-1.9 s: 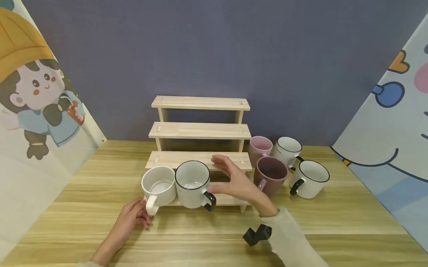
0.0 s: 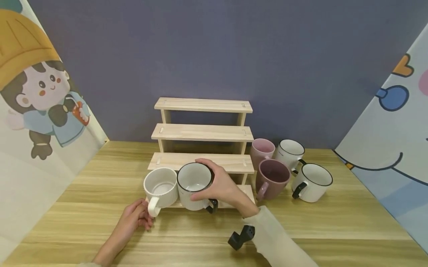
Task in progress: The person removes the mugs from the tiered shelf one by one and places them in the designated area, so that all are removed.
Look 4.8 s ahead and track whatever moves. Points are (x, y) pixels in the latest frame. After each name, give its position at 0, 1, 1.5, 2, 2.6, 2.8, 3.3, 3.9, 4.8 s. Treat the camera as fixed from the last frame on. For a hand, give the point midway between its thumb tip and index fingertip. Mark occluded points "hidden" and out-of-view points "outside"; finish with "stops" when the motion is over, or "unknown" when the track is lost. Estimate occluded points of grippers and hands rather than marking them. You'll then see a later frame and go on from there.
large white mug with black rim and handle: (195, 186) (202, 186) (210, 186) (220, 185) (235, 185) (240, 185) (252, 186) (264, 188) (286, 190)
right hand: (194, 179) (201, 178) (209, 178) (220, 177) (236, 176) (241, 177) (253, 178) (266, 179) (289, 181)

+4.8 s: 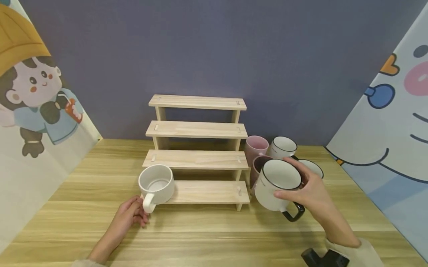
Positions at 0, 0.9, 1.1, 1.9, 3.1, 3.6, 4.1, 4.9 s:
large white mug with black rim and handle: (278, 185) (293, 186) (295, 188) (306, 193) (325, 205) (328, 209) (327, 214) (328, 215)
right hand: (281, 176) (296, 178) (298, 178) (312, 182) (330, 193) (333, 201) (332, 206) (332, 206)

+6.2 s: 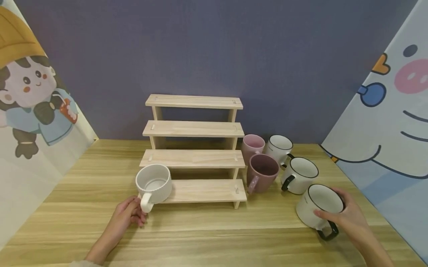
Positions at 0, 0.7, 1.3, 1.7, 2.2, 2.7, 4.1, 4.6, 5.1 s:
large white mug with black rim and handle: (320, 208) (314, 201) (312, 197) (310, 195) (312, 200) stops
right hand: (327, 201) (322, 195) (318, 190) (318, 189) (321, 193) (321, 181) (255, 164) (239, 163) (220, 165)

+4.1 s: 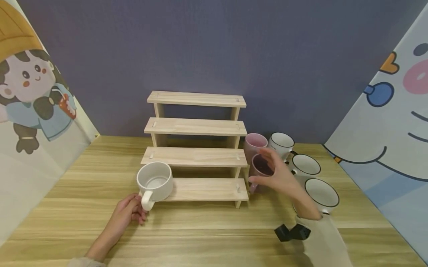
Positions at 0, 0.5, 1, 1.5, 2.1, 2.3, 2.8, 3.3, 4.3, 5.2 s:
short cream-white mug: (155, 182) (155, 182) (155, 182) (155, 182) (155, 182) (155, 182) (155, 182) (155, 183) (154, 185) (163, 187)
right hand: (258, 164) (241, 162) (222, 164) (206, 165) (188, 168) (181, 172) (168, 179) (162, 180) (153, 183) (162, 185)

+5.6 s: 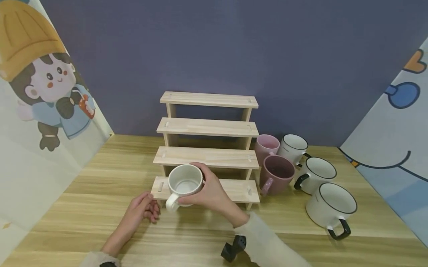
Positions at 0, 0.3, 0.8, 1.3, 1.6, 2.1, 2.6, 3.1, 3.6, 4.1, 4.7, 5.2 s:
short cream-white mug: (185, 185) (194, 185) (209, 186) (222, 189) (230, 190) (245, 193) (260, 196) (274, 197) (284, 200) (289, 205) stops
right hand: (184, 183) (193, 184) (208, 185) (221, 189) (229, 190) (245, 193) (261, 194) (276, 195) (287, 200) (292, 202) (293, 205) (293, 206)

